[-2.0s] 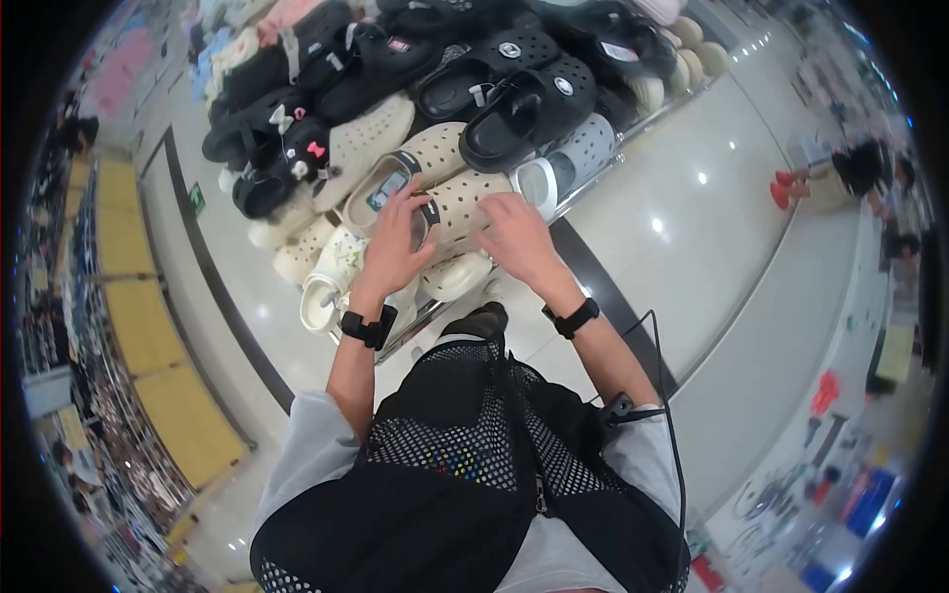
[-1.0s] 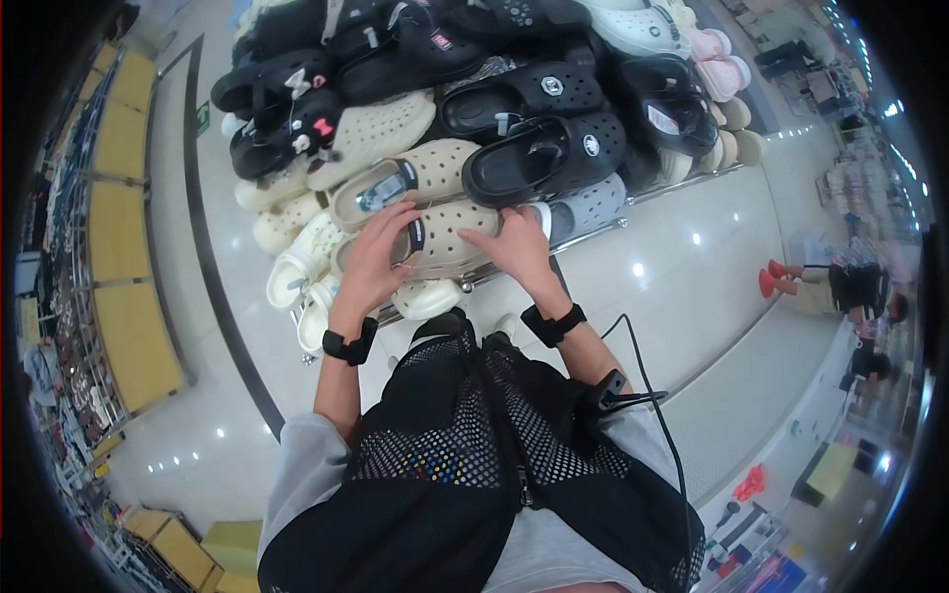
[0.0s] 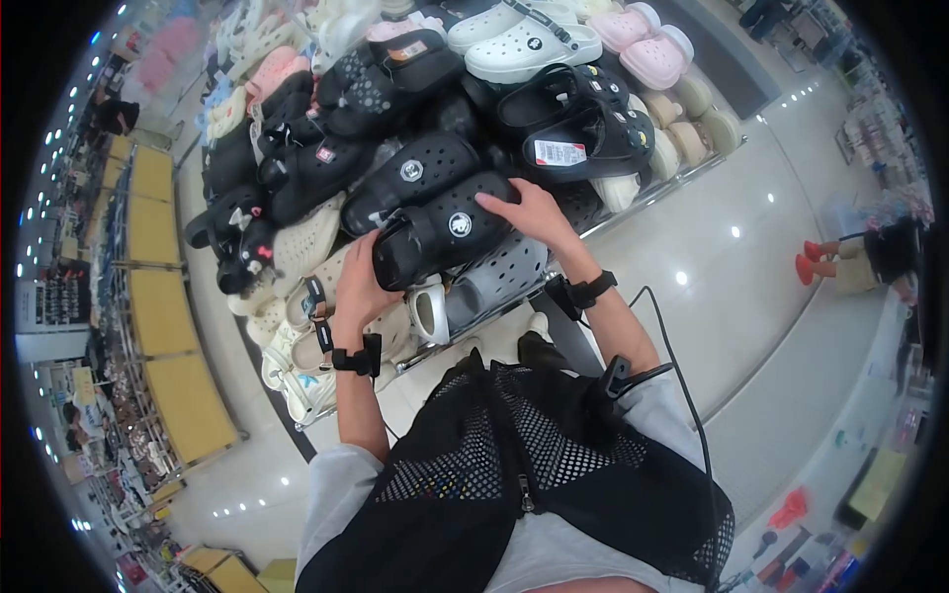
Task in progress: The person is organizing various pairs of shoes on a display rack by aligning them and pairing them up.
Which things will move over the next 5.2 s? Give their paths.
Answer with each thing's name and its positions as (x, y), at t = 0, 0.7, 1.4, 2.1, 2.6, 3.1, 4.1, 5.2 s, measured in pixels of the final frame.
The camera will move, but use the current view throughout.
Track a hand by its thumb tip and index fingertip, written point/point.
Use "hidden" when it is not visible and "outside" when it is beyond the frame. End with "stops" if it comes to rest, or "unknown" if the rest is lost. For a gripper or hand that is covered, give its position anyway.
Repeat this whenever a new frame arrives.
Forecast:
black charm clog with white tag: (587, 148) (587, 148) (587, 148) (587, 148) (587, 148) (587, 148) (606, 142) (600, 151)
left hand: (401, 291)/(377, 222) (411, 289)/(386, 232) (384, 268)/(351, 198) (414, 267)/(387, 207) (373, 253)/(352, 220) (464, 223)/(448, 195) (565, 177)/(535, 121) (541, 131)/(497, 101)
right hand: (483, 193)/(514, 177) (492, 196)/(511, 177) (467, 170)/(502, 139) (450, 174)/(472, 149) (481, 159)/(485, 136) (665, 201)/(660, 189) (653, 122)/(649, 116) (610, 80)/(613, 83)

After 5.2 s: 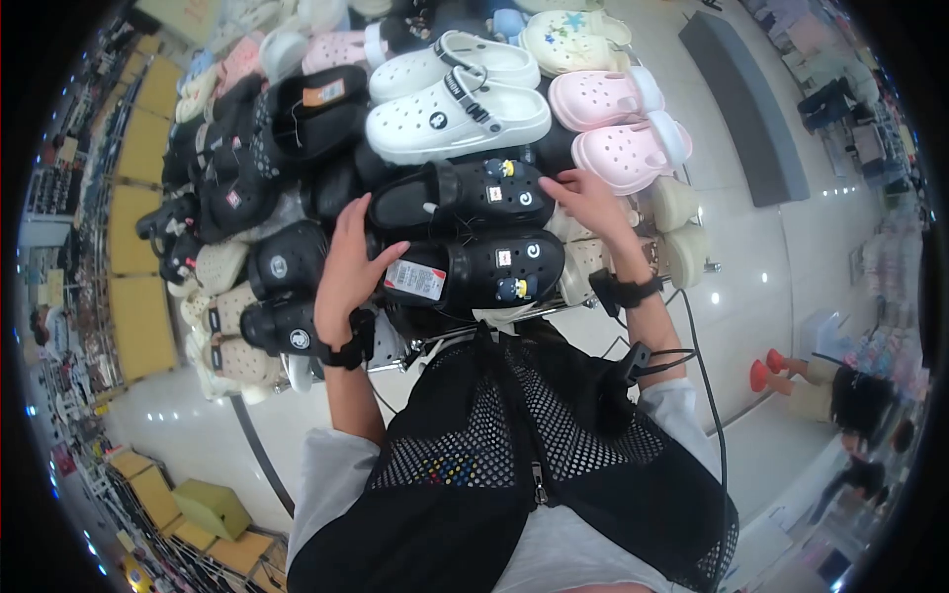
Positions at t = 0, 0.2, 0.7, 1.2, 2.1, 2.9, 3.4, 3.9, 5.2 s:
black clog with charms: (463, 197) (464, 197) (454, 191) (455, 194) (487, 194) stops
left hand: (405, 241)/(369, 195) (415, 221)/(374, 182) (412, 236)/(366, 188) (400, 239)/(349, 191) (649, 279)/(637, 229) (687, 251)/(668, 227) (702, 231)/(660, 210) (671, 201)/(645, 198) (659, 95)/(635, 94)
right hand: (534, 179)/(555, 171) (521, 184)/(544, 182) (513, 186)/(540, 158) (515, 192)/(539, 161) (678, 317)/(676, 307) (743, 320)/(739, 312) (759, 248)/(753, 241) (740, 203)/(729, 198) (709, 97)/(697, 94)

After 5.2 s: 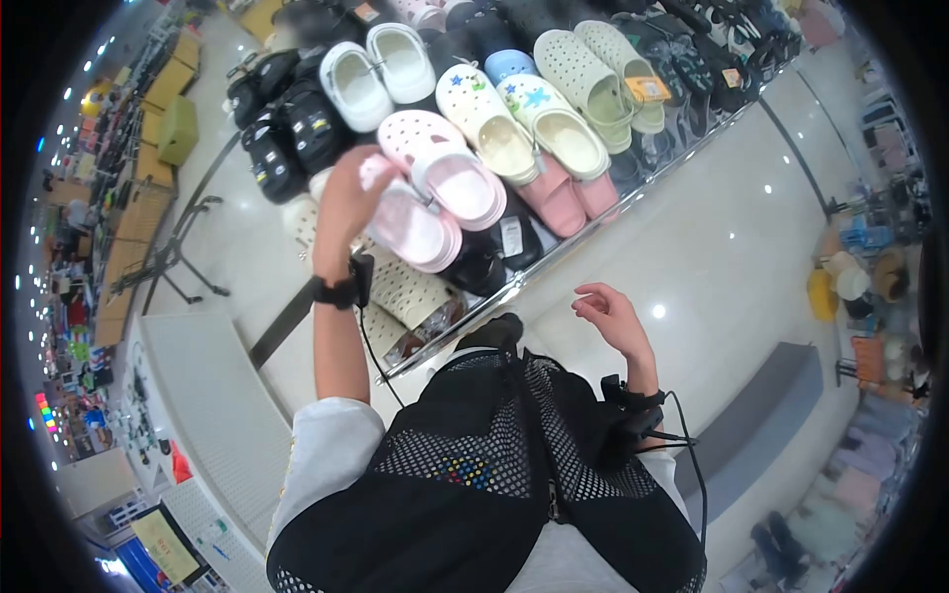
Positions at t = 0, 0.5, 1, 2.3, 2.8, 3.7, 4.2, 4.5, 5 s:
left hand: (393, 164)/(377, 144) (435, 167)/(423, 144) (558, 132)/(550, 99) (566, 54)/(533, 50) (564, 62)/(538, 50) (645, 61)/(634, 40) (692, 124)/(677, 103) (704, 147)/(688, 130) (748, 113)/(736, 99)
right hand: (578, 302)/(577, 288) (596, 234)/(595, 225) (679, 212)/(673, 204) (599, 38)/(596, 28) (602, 40)/(593, 30) (714, 65)/(708, 62) (743, 114)/(734, 108) (757, 122)/(748, 117) (782, 115)/(774, 109)

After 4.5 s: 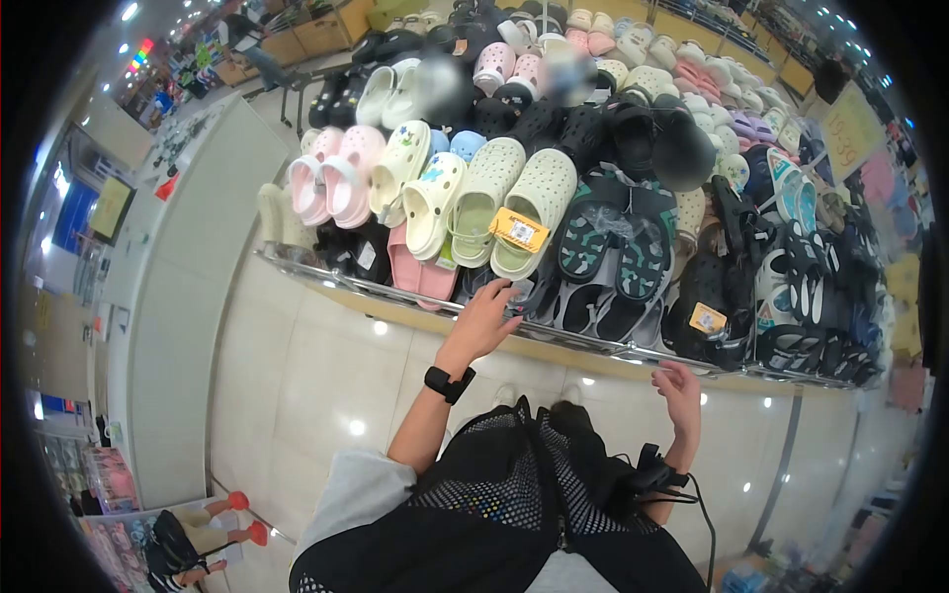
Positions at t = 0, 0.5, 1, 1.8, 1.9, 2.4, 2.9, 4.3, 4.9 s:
black perforated clog: (737, 299) (737, 299) (737, 299) (722, 318) (723, 317) (714, 317) (728, 305) stops
left hand: (518, 317)/(515, 289) (654, 353)/(656, 329) (696, 332)/(692, 304) (703, 274)/(676, 265) (699, 276)/(673, 264) (712, 270)/(685, 259) (748, 286)/(742, 266) (786, 351)/(792, 312) (830, 313)/(833, 298)
right hand: (657, 371)/(660, 360) (727, 402)/(729, 391) (762, 379)/(762, 370) (728, 279)/(729, 270) (729, 278)/(728, 271) (719, 279)/(721, 269) (791, 315)/(782, 301) (816, 361)/(823, 339) (842, 322)/(845, 313)

